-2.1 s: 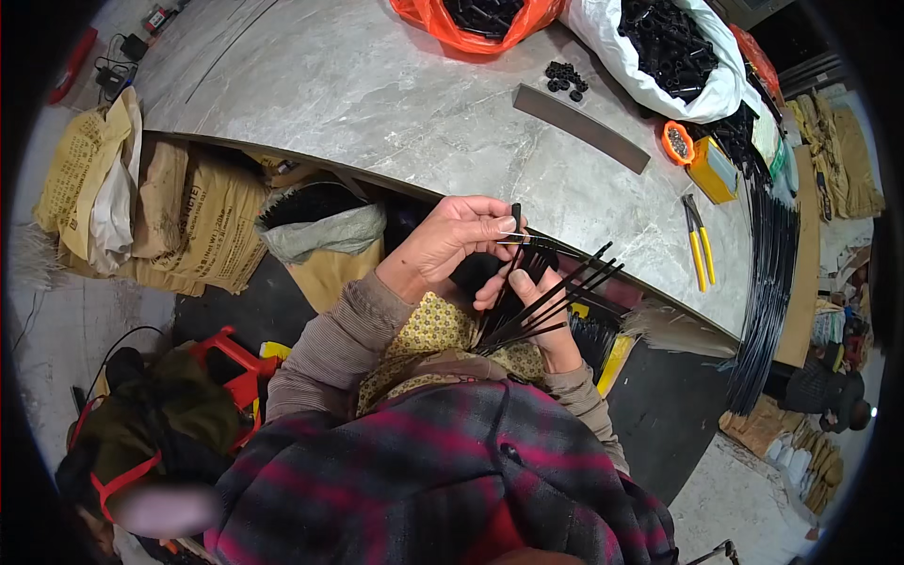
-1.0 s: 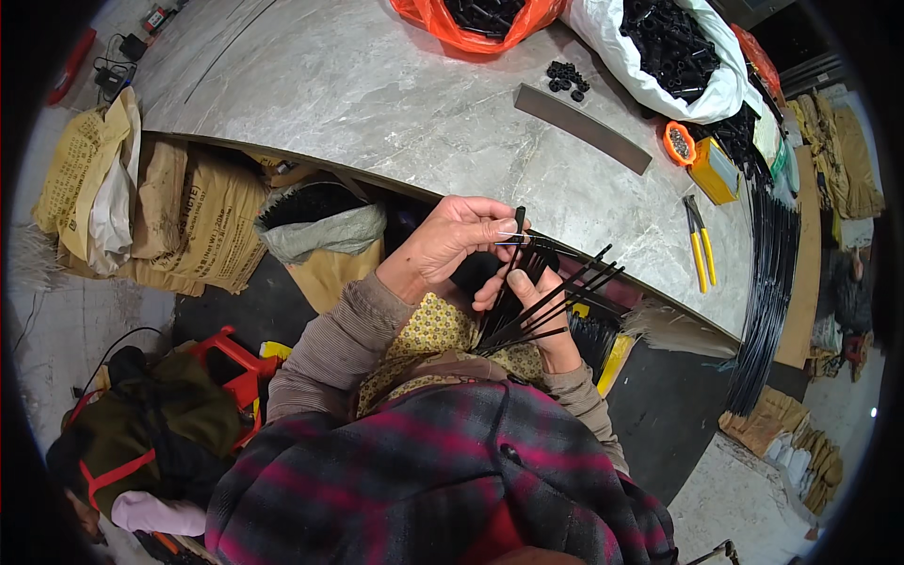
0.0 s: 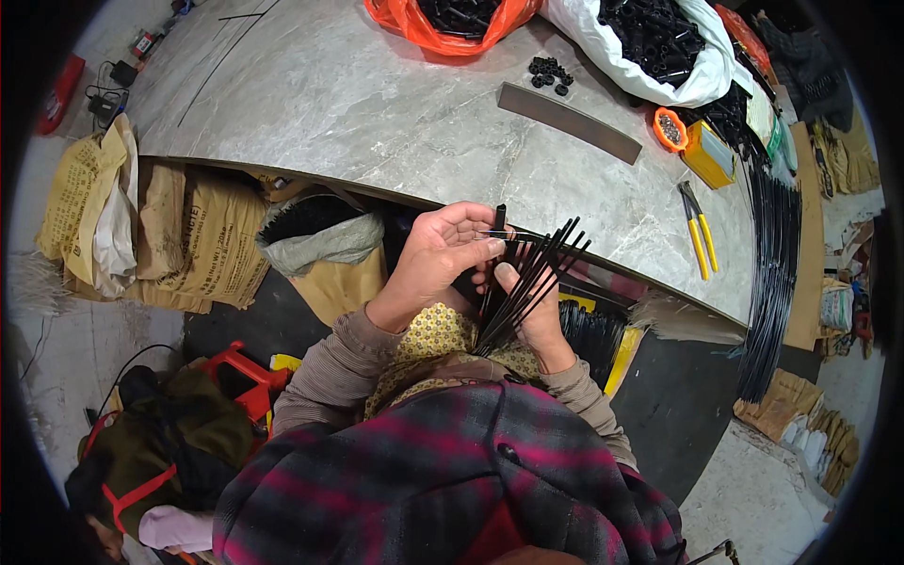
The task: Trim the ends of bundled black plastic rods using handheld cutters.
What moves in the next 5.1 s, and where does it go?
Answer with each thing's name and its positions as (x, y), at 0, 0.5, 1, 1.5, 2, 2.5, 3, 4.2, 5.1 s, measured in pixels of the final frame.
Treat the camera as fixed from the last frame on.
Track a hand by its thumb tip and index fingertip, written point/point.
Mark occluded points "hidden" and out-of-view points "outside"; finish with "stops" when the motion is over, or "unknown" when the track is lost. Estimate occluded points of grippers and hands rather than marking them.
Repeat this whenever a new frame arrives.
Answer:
bundle of thin black rods: (517, 292) (519, 291) (517, 294) (516, 293) (513, 284) (509, 280) (496, 271) (453, 296) (441, 297)
left hand: (496, 249)/(502, 228) (499, 247)/(503, 225) (501, 248)/(507, 229) (499, 250)/(505, 228) (492, 244)/(496, 219) (490, 245)/(496, 219) (487, 248)/(493, 223) (433, 250)/(432, 222) (417, 258)/(420, 229)
right hand: (503, 263)/(495, 253) (515, 261)/(514, 252) (517, 262)/(516, 249) (505, 265)/(511, 254) (505, 264)/(510, 255) (499, 263)/(503, 250) (489, 256)/(498, 242) (449, 264)/(460, 259) (439, 261)/(445, 249)

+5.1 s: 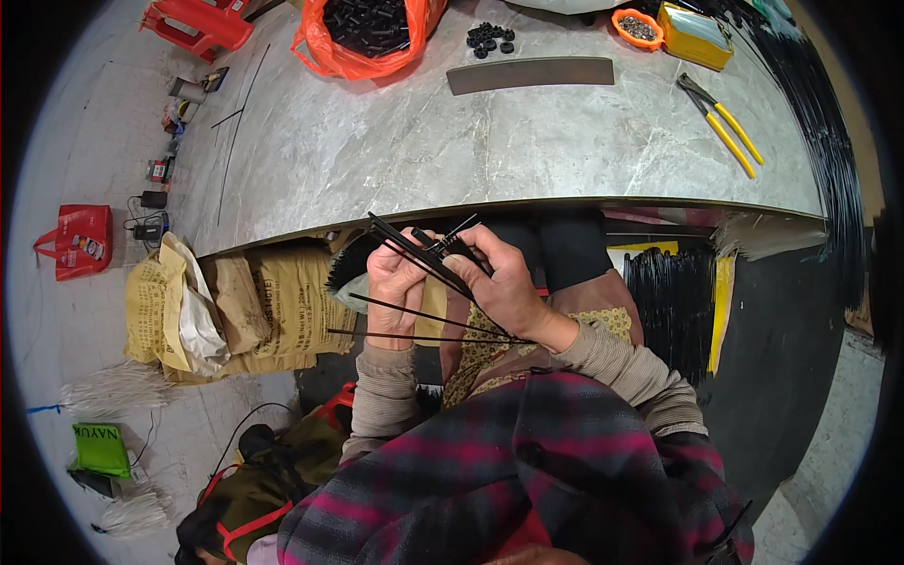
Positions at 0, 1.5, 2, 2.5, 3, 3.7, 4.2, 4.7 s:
bundle of thin black rods: (463, 292) (459, 290) (464, 297) (475, 289) (475, 289) (478, 289) (475, 292) (495, 293)
left hand: (427, 265)/(422, 238) (432, 258)/(429, 240) (433, 261)/(432, 243) (440, 246)/(442, 234) (447, 262)/(447, 242) (450, 260)/(449, 249) (451, 262)/(447, 247) (472, 258)/(468, 238)
right hand: (450, 260)/(452, 247) (454, 263)/(459, 254) (454, 258)/(460, 244) (469, 255)/(475, 237) (480, 259)/(478, 252) (479, 264)/(485, 256) (477, 264)/(485, 257) (492, 259)/(500, 250)

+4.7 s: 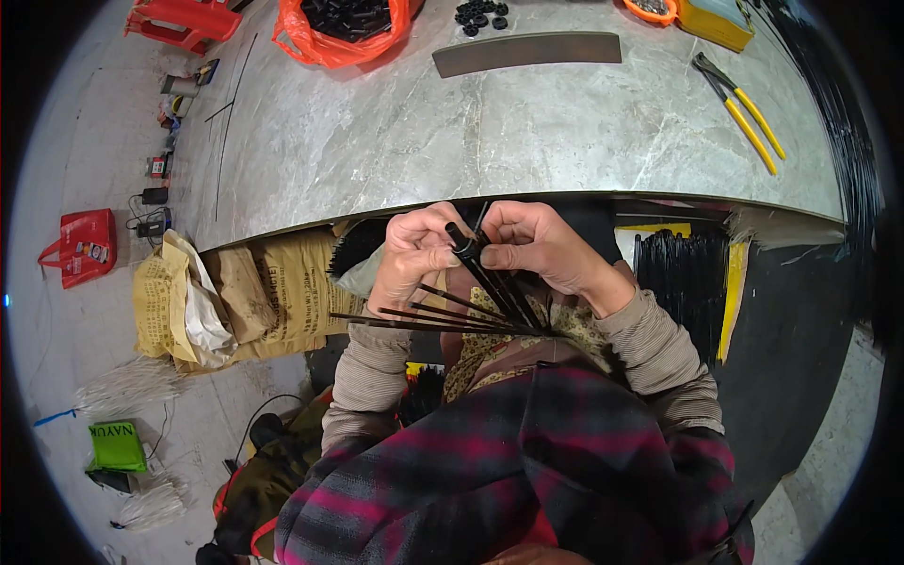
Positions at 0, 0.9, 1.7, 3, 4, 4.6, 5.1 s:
bundle of thin black rods: (484, 297) (553, 282) (568, 257) (532, 271) (544, 264) (542, 270) (537, 269)
black plastic tubular sleeve: hidden hidden hidden (481, 171) (494, 170) (492, 169) (455, 168)
left hand: (460, 259)/(456, 238) (520, 265)/(534, 230) outside (455, 152)/(492, 131) (481, 163)/(508, 130) (488, 193)/(507, 146) (451, 192)/(477, 139)
right hand: (481, 260)/(491, 249) (546, 258)/(529, 241) (563, 245)/(557, 233) (518, 243)/(512, 231) (539, 244)/(532, 216) (532, 239)/(527, 229) (525, 243)/(516, 231)

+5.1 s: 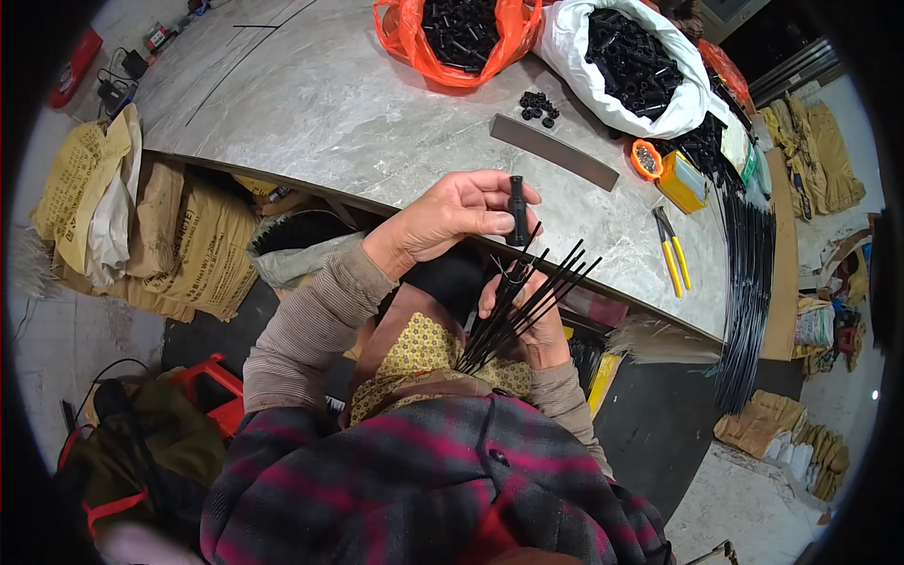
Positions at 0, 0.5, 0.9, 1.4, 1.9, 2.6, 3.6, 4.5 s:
black plastic tubular sleeve: (517, 210) (483, 197) (510, 209) (535, 226) (537, 242) (540, 251) (524, 244) (547, 251)
left hand: (515, 225)/(535, 200) (473, 206)/(497, 177) (504, 219)/(524, 194) (531, 239)/(552, 217) (526, 256)/(554, 235) (529, 269)/(552, 244) (522, 267)/(536, 240) (543, 265)/(553, 242)
right hand: (514, 285)/(501, 275) (516, 282)/(503, 276) (513, 287)/(509, 281) (516, 289)/(507, 277) (520, 289)/(500, 274) (530, 285)/(504, 273) (513, 279)/(496, 267) (532, 277)/(515, 267)

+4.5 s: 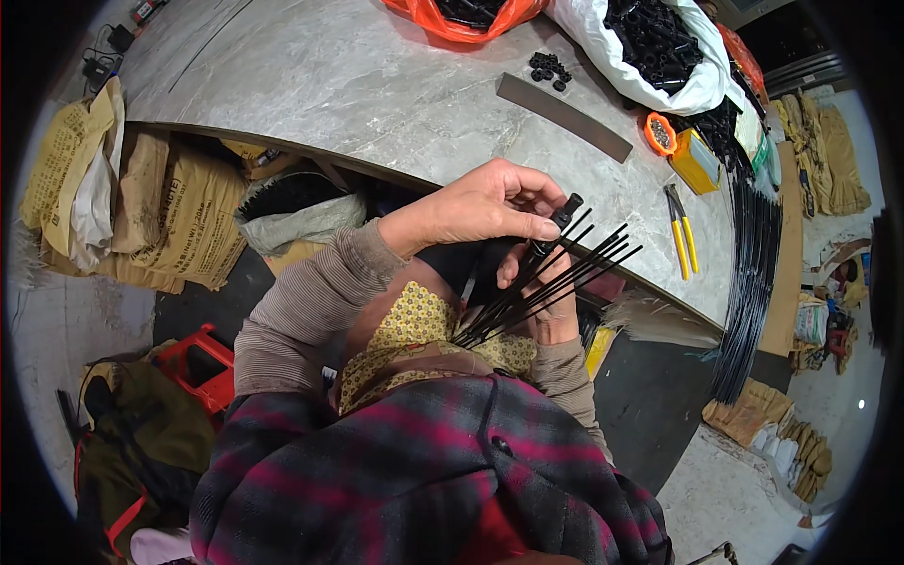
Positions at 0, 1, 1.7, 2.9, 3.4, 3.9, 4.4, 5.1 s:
bundle of thin black rods: (521, 292) (528, 298) (519, 316) (530, 315) (535, 312) (537, 310) (536, 302) (520, 287)
black plastic tubular sleeve: (558, 222) (564, 218) (557, 237) (563, 229) (563, 222) (560, 225) (556, 223) (522, 212)
left hand: (553, 238)/(565, 213) (563, 229)/(571, 208) (558, 252)/(564, 220) (561, 242)/(578, 224) (559, 240)/(583, 231) (540, 262)/(579, 239) (541, 266)/(566, 241) (510, 253)/(530, 176)
right hand: (539, 249)/(520, 237) (558, 259)/(520, 249) (547, 272)/(511, 249) (557, 268)/(523, 256) (560, 261)/(524, 242) (556, 259)/(521, 240) (553, 262)/(515, 251) (506, 256)/(500, 249)

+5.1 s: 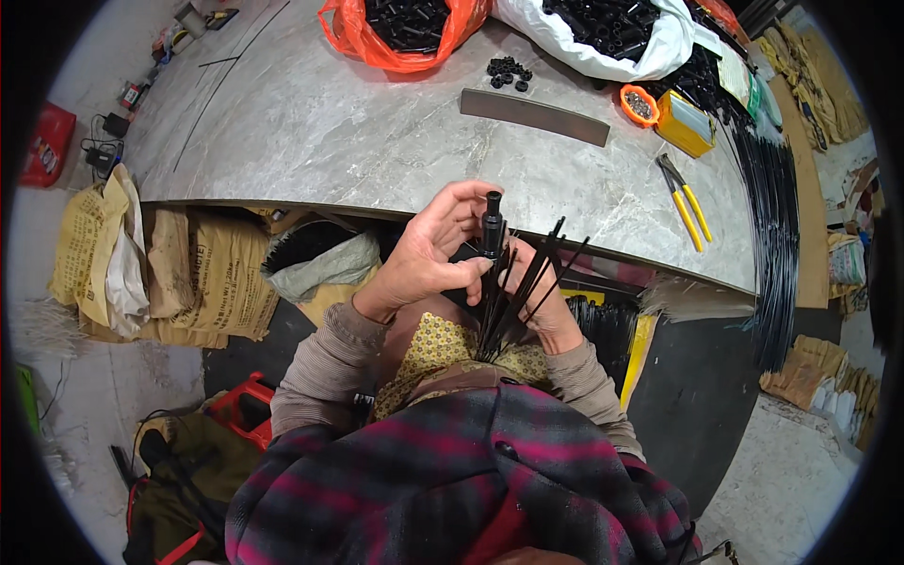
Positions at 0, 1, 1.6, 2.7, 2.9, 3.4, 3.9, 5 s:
bundle of thin black rods: (510, 297) (493, 297) (485, 299) (499, 288) (498, 284) (498, 284) (483, 288) (469, 280)
black plastic tubular sleeve: (492, 225) (472, 227) (464, 231) (485, 233) (484, 225) (488, 217) (472, 216) (450, 212)
left hand: (487, 267)/(492, 188) (479, 265)/(478, 236) (473, 264)/(469, 244) (474, 260)/(489, 240) (477, 250)/(489, 230) (479, 247)/(490, 222) (474, 244)/(484, 223) (451, 226)/(459, 221)
right hand: (495, 268)/(489, 263) (479, 274)/(486, 264) (473, 271)/(484, 265) (489, 271)/(483, 246) (494, 261)/(489, 240) (500, 256)/(499, 247) (492, 258)/(493, 249) (474, 253)/(481, 247)

